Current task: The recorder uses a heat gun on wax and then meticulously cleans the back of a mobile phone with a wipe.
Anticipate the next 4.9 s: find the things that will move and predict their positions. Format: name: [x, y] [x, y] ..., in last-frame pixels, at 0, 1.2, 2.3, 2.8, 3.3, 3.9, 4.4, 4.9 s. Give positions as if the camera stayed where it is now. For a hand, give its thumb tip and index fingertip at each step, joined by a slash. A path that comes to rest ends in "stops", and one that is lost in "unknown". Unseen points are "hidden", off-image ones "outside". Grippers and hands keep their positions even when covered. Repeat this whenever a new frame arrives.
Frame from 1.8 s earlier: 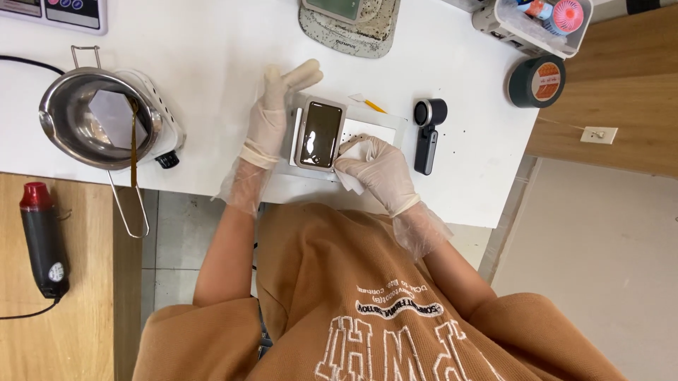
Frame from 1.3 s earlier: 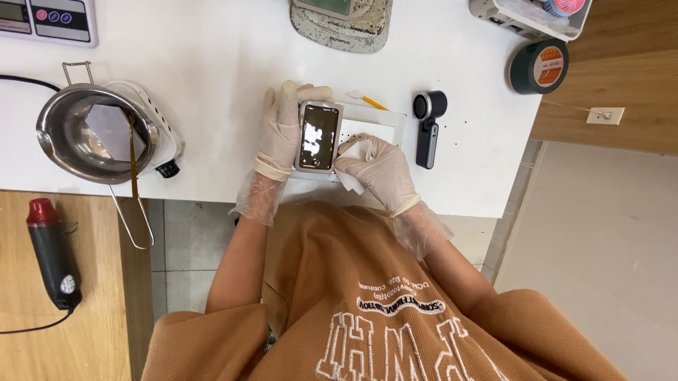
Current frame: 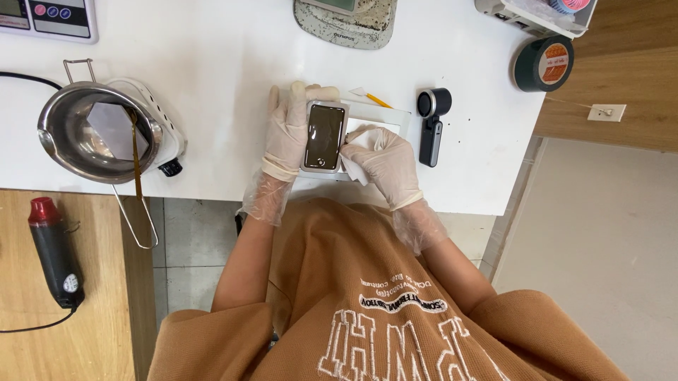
white folded wipe: [357, 152] [361, 142] [362, 119] [387, 121] [375, 106] [374, 97] [372, 100] [372, 105]
right hand: [344, 149]/[351, 142] [349, 131]/[356, 132] [351, 106]/[357, 105] [382, 121]/[387, 83] [364, 114]/[371, 95] [353, 105]/[358, 95] [350, 107]/[358, 99] [350, 111]/[359, 103]

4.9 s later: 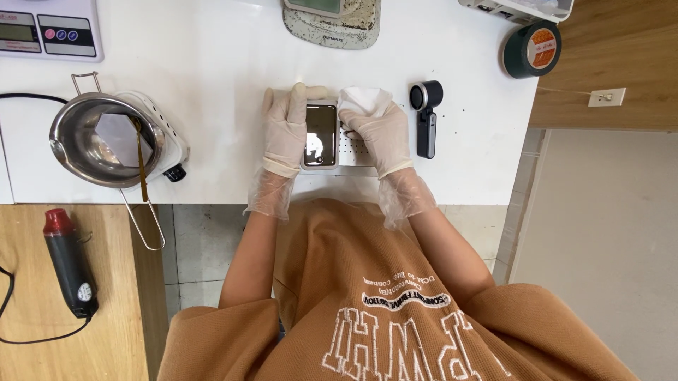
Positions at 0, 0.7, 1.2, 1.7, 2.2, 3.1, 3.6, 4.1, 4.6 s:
white folded wipe: [363, 103] [361, 108] [360, 112] [361, 117] [361, 125] [362, 136] [361, 144] [368, 137] [388, 140]
left hand: [302, 85]/[329, 98] [301, 84]/[324, 96] [301, 83]/[325, 94] [302, 82]/[324, 95] [300, 81]/[323, 94] [303, 80]/[324, 93] [300, 79]/[325, 92] [302, 80]/[327, 94] [284, 80]/[294, 68]
right hand: [342, 110]/[351, 102] [341, 118]/[352, 104] [340, 122]/[351, 108] [342, 125]/[351, 118] [341, 132]/[350, 126] [344, 142]/[350, 130] [342, 149]/[346, 140] [354, 142]/[352, 138] [390, 130]/[377, 145]

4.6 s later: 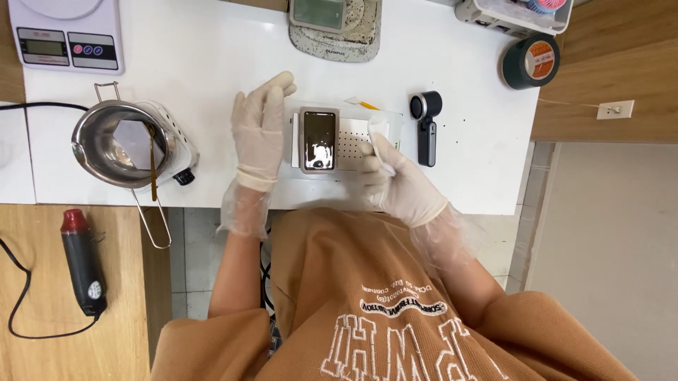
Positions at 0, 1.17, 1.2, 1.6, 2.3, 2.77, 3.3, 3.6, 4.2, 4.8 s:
white folded wipe: [380, 146] [382, 190] [380, 192] [364, 200] [385, 185] [396, 188] [415, 203] [410, 221] [377, 212] [369, 178]
left hand: [281, 91]/[291, 80] [373, 203]/[362, 192] [372, 203]/[360, 194] [352, 207]/[342, 203] [372, 209]/[362, 205] [390, 207]/[385, 201] [398, 206]/[391, 189] [382, 216]/[391, 208] [371, 224]/[381, 200] [326, 184]/[268, 129]
right hand: [383, 137]/[370, 150] [398, 195]/[393, 184] [395, 194]/[391, 184] [384, 195]/[372, 170] [399, 178]/[389, 171] [418, 196]/[404, 183] [429, 181]/[414, 173] [434, 198]/[424, 201] [381, 186]/[367, 182] [355, 163]/[357, 153]

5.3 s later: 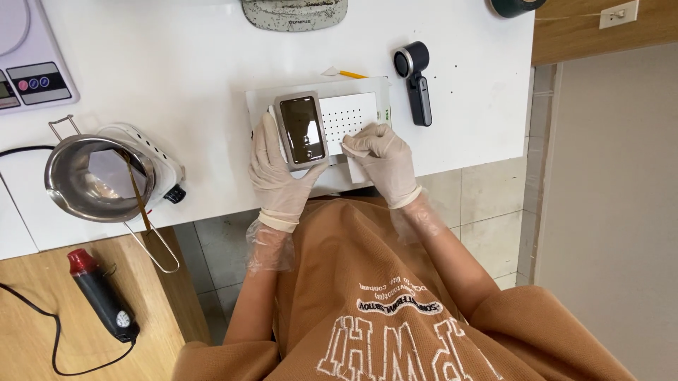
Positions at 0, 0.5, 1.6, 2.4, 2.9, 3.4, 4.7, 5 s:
white folded wipe: [358, 163] [358, 121] [347, 182] [343, 186] [346, 184] [347, 183] [346, 175] [345, 172]
right hand: [345, 148]/[352, 146] [346, 104]/[356, 108] [333, 165]/[335, 155] [330, 166]/[333, 160] [332, 163]/[335, 159] [332, 163]/[338, 153] [329, 153]/[334, 144] [330, 150]/[336, 140]

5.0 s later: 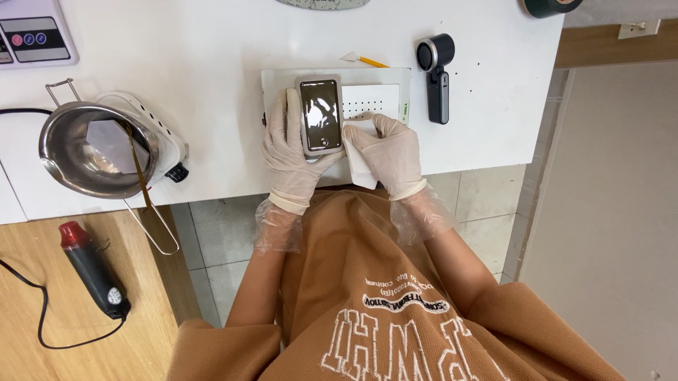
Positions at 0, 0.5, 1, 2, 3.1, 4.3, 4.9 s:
white folded wipe: [360, 155] [360, 150] [360, 142] [378, 103] [366, 138] [370, 128] [364, 108]
right hand: [347, 130]/[353, 120] [346, 125]/[352, 117] [346, 118]/[353, 108] [371, 70]/[371, 74] [349, 145]/[365, 110] [352, 137]/[368, 101] [350, 124]/[354, 88]

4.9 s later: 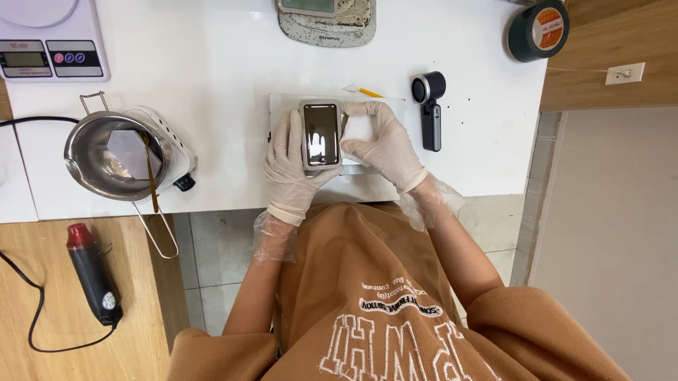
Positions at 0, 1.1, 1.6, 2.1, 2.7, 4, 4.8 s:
rectangular phone-like mold with glossy dark surface: [321, 134] [320, 135] [321, 135] [322, 135] [323, 134] [337, 123] [340, 135]
white folded wipe: [357, 131] [355, 117] [355, 117] [356, 108] [357, 86] [367, 93] [395, 139]
left hand: [343, 171]/[293, 116] [344, 172]/[293, 117] [344, 172]/[293, 117] [343, 170]/[294, 118] [345, 170]/[296, 117] [339, 173]/[290, 151] [330, 157]/[307, 151]
right hand: [344, 145]/[349, 113] [342, 131]/[346, 99] [341, 131]/[346, 100] [342, 125]/[347, 94] [341, 104]/[347, 71] [363, 113]/[344, 96] [393, 155]/[375, 142]

